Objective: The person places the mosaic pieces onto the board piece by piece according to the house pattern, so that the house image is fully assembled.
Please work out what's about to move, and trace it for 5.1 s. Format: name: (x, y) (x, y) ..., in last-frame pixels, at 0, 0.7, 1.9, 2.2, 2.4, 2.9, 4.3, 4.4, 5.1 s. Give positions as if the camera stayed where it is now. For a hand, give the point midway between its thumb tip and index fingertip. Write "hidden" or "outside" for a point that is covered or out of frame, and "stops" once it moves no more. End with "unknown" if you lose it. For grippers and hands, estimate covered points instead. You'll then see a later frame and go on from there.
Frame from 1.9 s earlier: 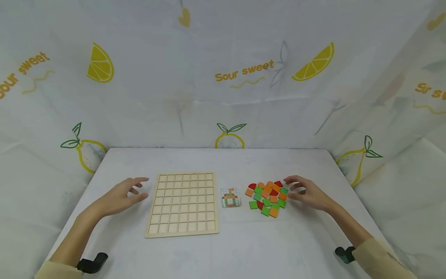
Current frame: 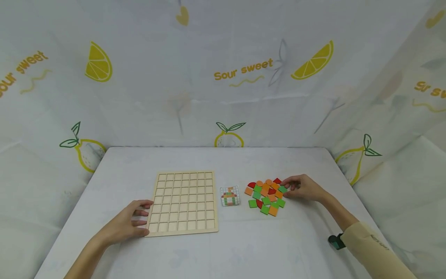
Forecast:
teal-green square tile: (283, 189) (281, 185) (203, 191) (185, 199) (176, 203) (166, 208) stops
left hand: (155, 218) (155, 217) (158, 209) stops
right hand: (289, 192) (286, 186) (208, 194) (190, 202) (181, 206) (170, 210) (171, 209) (172, 209) (203, 183)

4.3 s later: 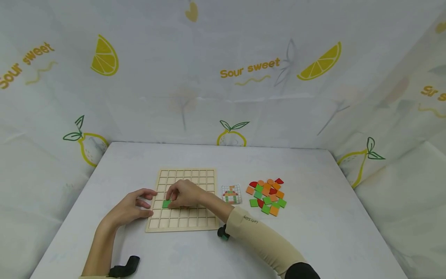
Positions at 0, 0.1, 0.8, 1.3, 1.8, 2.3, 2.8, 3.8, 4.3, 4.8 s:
right hand: (172, 206) (173, 206) (205, 180) (237, 177) (260, 188) (265, 190) (263, 188) (260, 187) stops

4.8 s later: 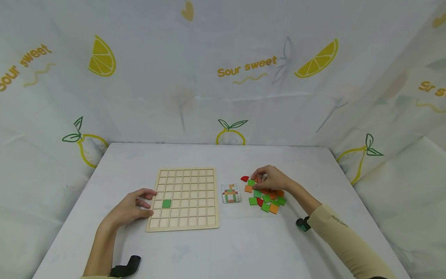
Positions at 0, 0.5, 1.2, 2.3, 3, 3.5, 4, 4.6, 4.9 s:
lime-green square tile: (251, 182) (251, 180) (230, 179) (169, 207) (165, 212) stops
right hand: (258, 185) (258, 183) (236, 182) (175, 210) (172, 214) (182, 202) (216, 181) (251, 186) (260, 193)

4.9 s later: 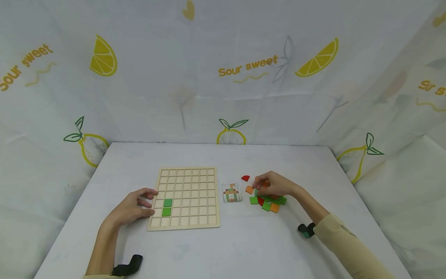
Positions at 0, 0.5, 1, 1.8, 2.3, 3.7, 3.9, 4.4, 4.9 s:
teal-green square tile: (258, 193) (258, 193) (258, 193) (256, 190) (240, 186) (170, 213) (165, 218) stops
right hand: (261, 192) (263, 194) (262, 195) (261, 193) (246, 189) (176, 216) (170, 221) (169, 224) (173, 220)

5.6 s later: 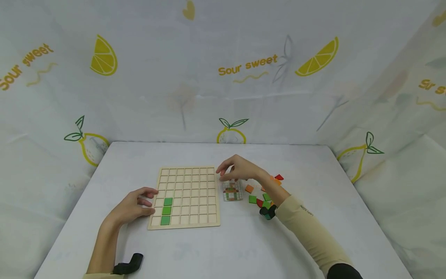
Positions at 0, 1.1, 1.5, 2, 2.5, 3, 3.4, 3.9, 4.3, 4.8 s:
salmon-orange square tile: (249, 188) (249, 188) (249, 188) (248, 188) (237, 187) (211, 190) (187, 201) (175, 217) stops
right hand: (224, 178) (254, 191) (254, 190) (254, 190) (242, 189) (216, 194) (192, 204) (179, 221) (182, 222) (193, 209)

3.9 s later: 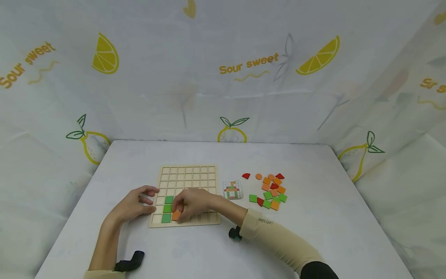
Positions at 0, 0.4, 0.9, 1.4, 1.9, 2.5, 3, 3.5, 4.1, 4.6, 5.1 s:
orange square tile: (266, 187) (266, 187) (266, 187) hidden hidden (266, 186) (266, 185) (266, 184) (245, 180) (217, 191) (193, 204)
right hand: (180, 219) (183, 220) (194, 207) (230, 189) (264, 187) (270, 188) (271, 187) (271, 187) (250, 184) (221, 195) (197, 208)

